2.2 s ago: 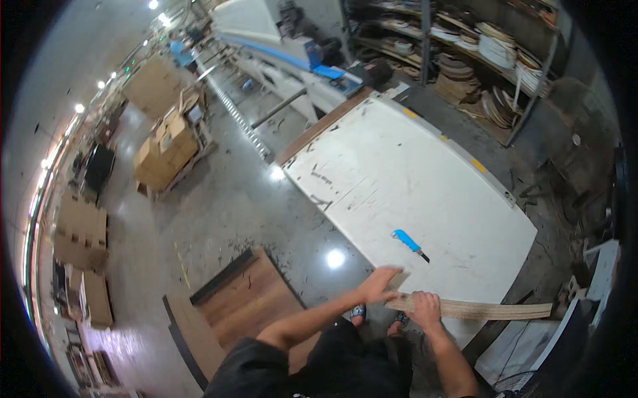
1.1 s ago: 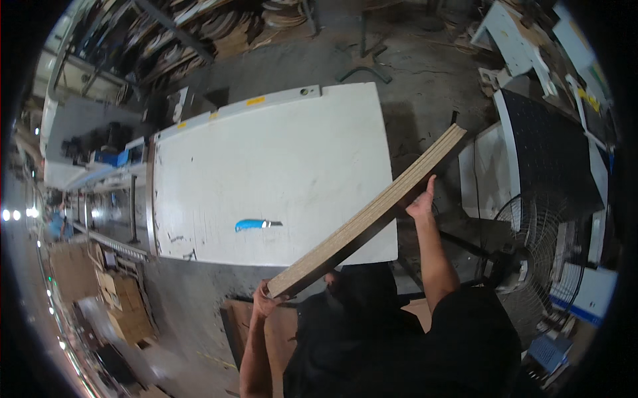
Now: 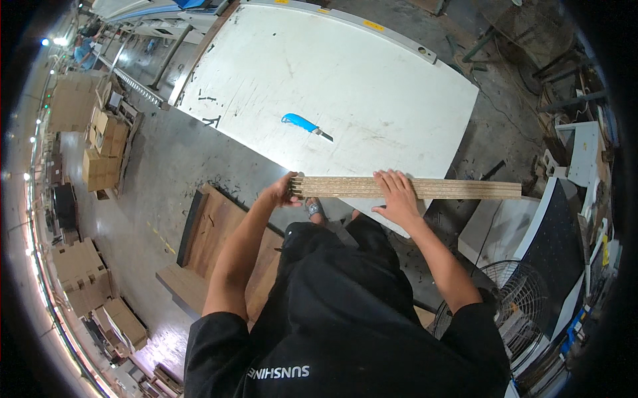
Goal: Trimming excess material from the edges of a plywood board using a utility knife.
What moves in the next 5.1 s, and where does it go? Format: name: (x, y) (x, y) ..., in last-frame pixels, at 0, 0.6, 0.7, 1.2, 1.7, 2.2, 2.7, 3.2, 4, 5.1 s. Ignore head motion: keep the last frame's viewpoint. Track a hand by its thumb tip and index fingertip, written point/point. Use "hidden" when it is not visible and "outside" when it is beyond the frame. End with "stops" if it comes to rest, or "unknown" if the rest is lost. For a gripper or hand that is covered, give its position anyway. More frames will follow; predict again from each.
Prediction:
stack of long black-faced boards: (411, 188) (396, 179) (396, 178) (389, 173) (389, 174) (390, 175) (388, 174) (394, 175) stops
blue utility knife: (305, 124) (305, 124) (305, 124) (305, 124) (287, 128) (291, 140) (292, 141) (295, 132) (285, 181) (285, 171)
left hand: (294, 174)/(303, 186) (297, 172)/(295, 146) (297, 167)/(296, 141) (286, 152)/(292, 132) (283, 141)/(285, 133) (283, 140)/(293, 143) (285, 136)/(296, 136) (296, 140)/(291, 138) (283, 186)/(282, 167) (284, 174)/(289, 158)
right hand: (377, 205)/(380, 173) (377, 185)/(378, 163) (373, 183)/(375, 160) (324, 172)/(333, 151) stops

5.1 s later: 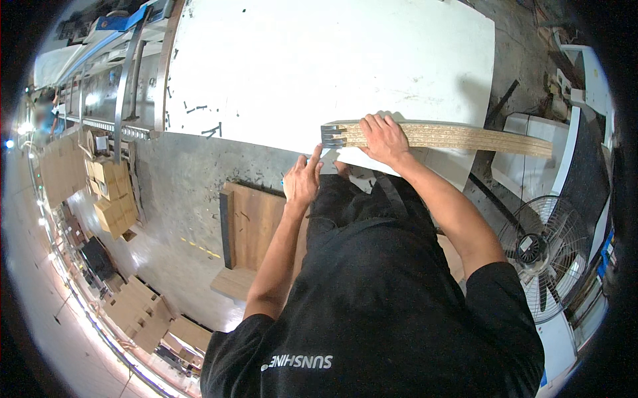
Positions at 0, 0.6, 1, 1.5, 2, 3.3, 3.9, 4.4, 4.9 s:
stack of long black-faced boards: (437, 135) (436, 137) (435, 137) (434, 135) (447, 137) (418, 167) (282, 230) (242, 245) (218, 232)
blue utility knife: (319, 159) (303, 123) (320, 145) (306, 103) (278, 106) stops
left hand: (319, 163)/(318, 144) (302, 135)/(299, 119) (316, 156)/(317, 137) (308, 113)/(301, 95) (336, 146)/(329, 121) (319, 219)/(303, 198) (285, 293)/(274, 287) (274, 309)/(269, 305) (237, 304)/(234, 301)
right hand: (362, 145)/(365, 121) (363, 147)/(365, 123) (363, 146)/(365, 123) (363, 145)/(367, 121) (357, 148)/(359, 122) (523, 134)/(504, 119) (306, 115)/(290, 121) (215, 179)/(217, 186) (207, 175)/(211, 183)

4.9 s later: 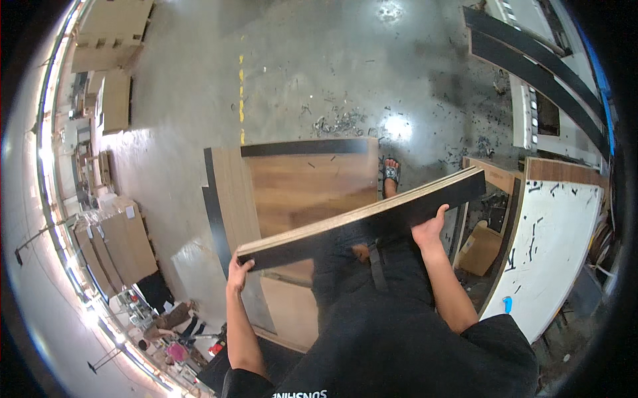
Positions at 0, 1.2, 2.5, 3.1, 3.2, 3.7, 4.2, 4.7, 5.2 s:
stack of long black-faced boards: (364, 222) (332, 154) (307, 150) (294, 152) (296, 153) (301, 157) (283, 151) (283, 149) (285, 145)
left hand: (253, 263)/(245, 246) (277, 160)/(270, 150) (256, 156)/(248, 150) (257, 169)/(256, 176) (265, 167)/(268, 175) (247, 161)/(259, 164) (242, 152)/(252, 149) (245, 152)/(254, 149) (305, 153)/(320, 155)
right hand: (448, 203)/(427, 192) (400, 158)/(389, 154) (400, 155)/(410, 161) (377, 154)/(383, 158) (379, 154)/(385, 159) (297, 127)/(306, 123) (249, 145)/(258, 147) (250, 147)/(260, 145) (340, 136)/(351, 134)

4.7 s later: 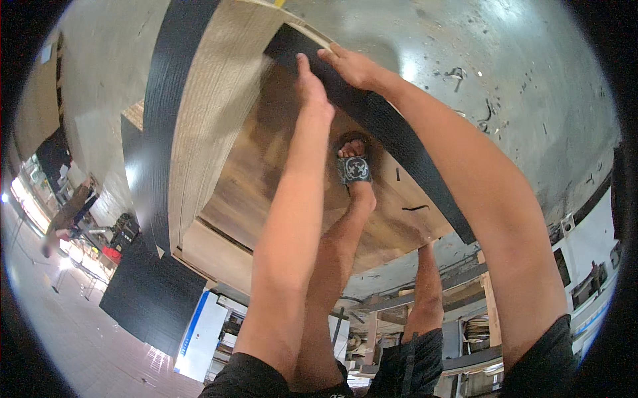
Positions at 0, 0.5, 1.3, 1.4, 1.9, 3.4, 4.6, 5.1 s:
stack of long black-faced boards: (384, 119) (423, 156) (437, 179) (434, 178) (430, 176) (430, 176) (430, 176) hidden
left hand: (295, 53)/(312, 53) (420, 177)/(420, 174) (456, 209)/(455, 207) (454, 209)/(452, 207) (430, 256)/(416, 247) (434, 368)/(440, 356) (436, 376)/(446, 367) (462, 369)/(473, 359)
right hand: (318, 52)/(332, 55) (473, 199)/(471, 189) (462, 220)/(467, 204) (461, 220)/(466, 202) (460, 251)/(460, 244) (454, 339)/(454, 330) outside/(417, 397) (420, 351)/(425, 348)

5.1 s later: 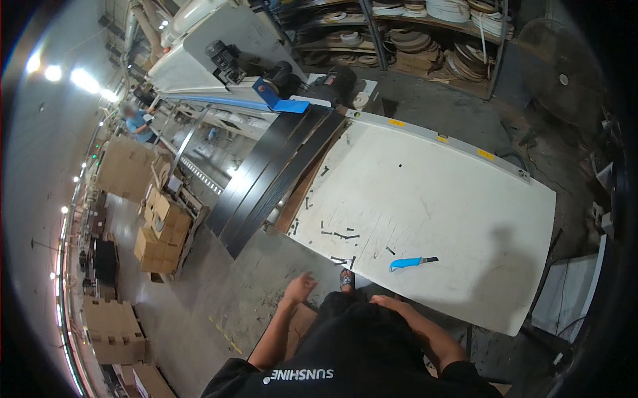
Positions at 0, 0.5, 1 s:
left hand: (317, 283)/(312, 272) (345, 235)/(339, 212) (335, 275)/(345, 262)
right hand: (371, 307)/(365, 305) (380, 281)/(383, 270) (370, 299)/(381, 290)

